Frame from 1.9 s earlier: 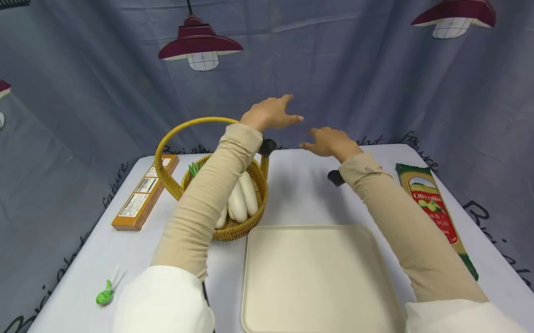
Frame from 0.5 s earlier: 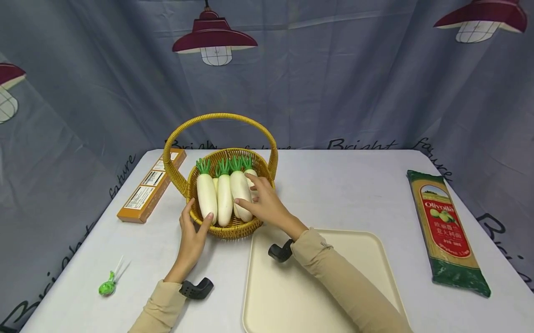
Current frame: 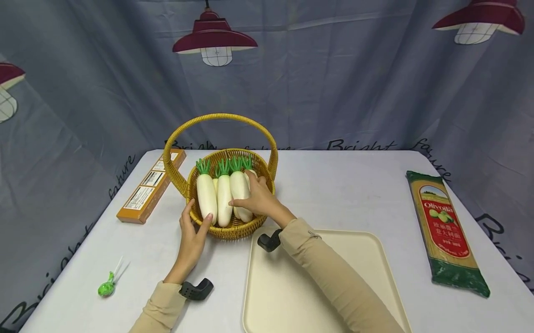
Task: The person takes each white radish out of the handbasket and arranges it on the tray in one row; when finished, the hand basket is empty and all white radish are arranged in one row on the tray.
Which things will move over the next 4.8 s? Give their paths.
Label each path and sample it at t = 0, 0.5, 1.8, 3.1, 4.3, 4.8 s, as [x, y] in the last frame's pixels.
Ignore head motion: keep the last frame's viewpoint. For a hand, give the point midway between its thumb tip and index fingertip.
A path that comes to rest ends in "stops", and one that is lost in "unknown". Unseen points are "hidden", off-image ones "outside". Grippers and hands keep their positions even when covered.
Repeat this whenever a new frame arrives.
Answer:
white radish: [240, 193] [240, 195] [246, 191] [272, 286] [268, 290] [268, 290]
right hand: [243, 185] [239, 188] [249, 183] [274, 290] [285, 203] [259, 169]

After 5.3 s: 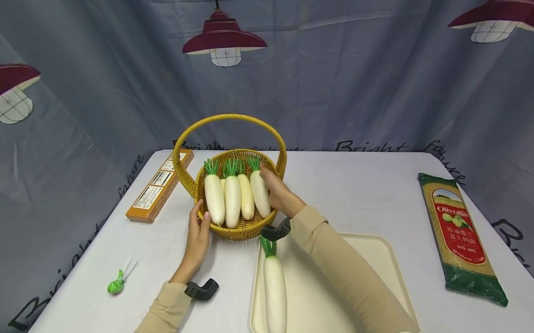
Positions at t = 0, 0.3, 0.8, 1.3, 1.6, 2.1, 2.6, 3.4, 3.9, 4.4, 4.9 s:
white radish: [260, 193] [260, 194] [253, 192] [249, 192] [249, 194] [258, 211] [296, 260] [299, 292] stops
right hand: [264, 167] [263, 170] [257, 179] [254, 180] [252, 182] [264, 203] [299, 255] [298, 294] [297, 296] [305, 256] [276, 213]

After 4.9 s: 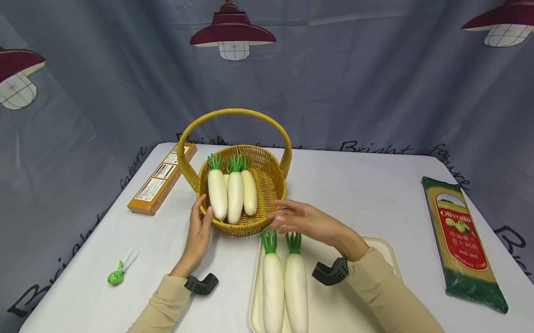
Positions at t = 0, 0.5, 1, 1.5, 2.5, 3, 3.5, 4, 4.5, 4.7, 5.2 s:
yellowish white radish: [249, 192] [249, 192] [249, 192] [250, 193] [249, 192] [249, 192] [248, 186] [253, 186] [288, 222] [307, 247] [329, 282]
right hand: [279, 212] [264, 181] [263, 178] [259, 183] [254, 182] [248, 187] [250, 180] [257, 182] [295, 222] [314, 249] [335, 285]

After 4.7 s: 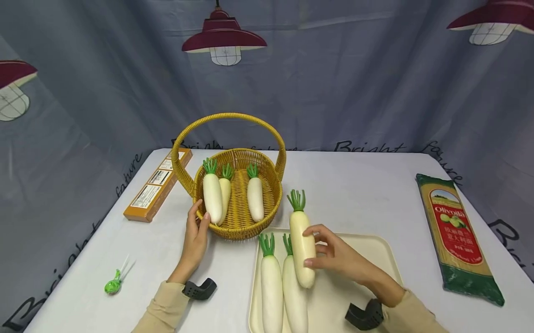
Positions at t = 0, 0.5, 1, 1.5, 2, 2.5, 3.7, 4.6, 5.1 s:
yellowish white radish: [303, 248] [325, 282] [318, 287] [318, 290] stops
white radish: [255, 199] [255, 199] [255, 199] [255, 199] [255, 199] [255, 199] [254, 200] [249, 200] [244, 200]
right hand: [310, 250] [332, 284] [323, 294] [323, 299] [326, 259] [288, 199] [249, 182] [248, 189] [242, 189]

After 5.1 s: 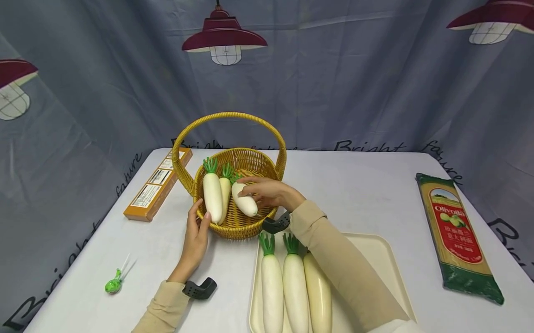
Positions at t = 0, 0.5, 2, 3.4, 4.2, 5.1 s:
white radish: [244, 199] [263, 200] [350, 295] [345, 263] stops
right hand: [243, 188] [263, 187] [348, 281] [332, 237] [228, 187] [226, 192]

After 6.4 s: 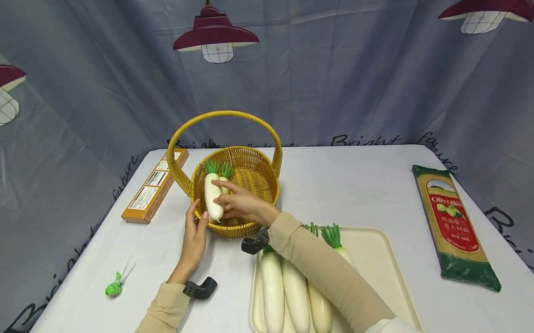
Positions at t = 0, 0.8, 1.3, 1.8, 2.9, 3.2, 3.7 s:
white radish: [214, 196] [253, 210] [351, 244] [372, 287] [373, 292] stops
right hand: [217, 192] [264, 206] [363, 239] [378, 280] [383, 267] [364, 238] [282, 192]

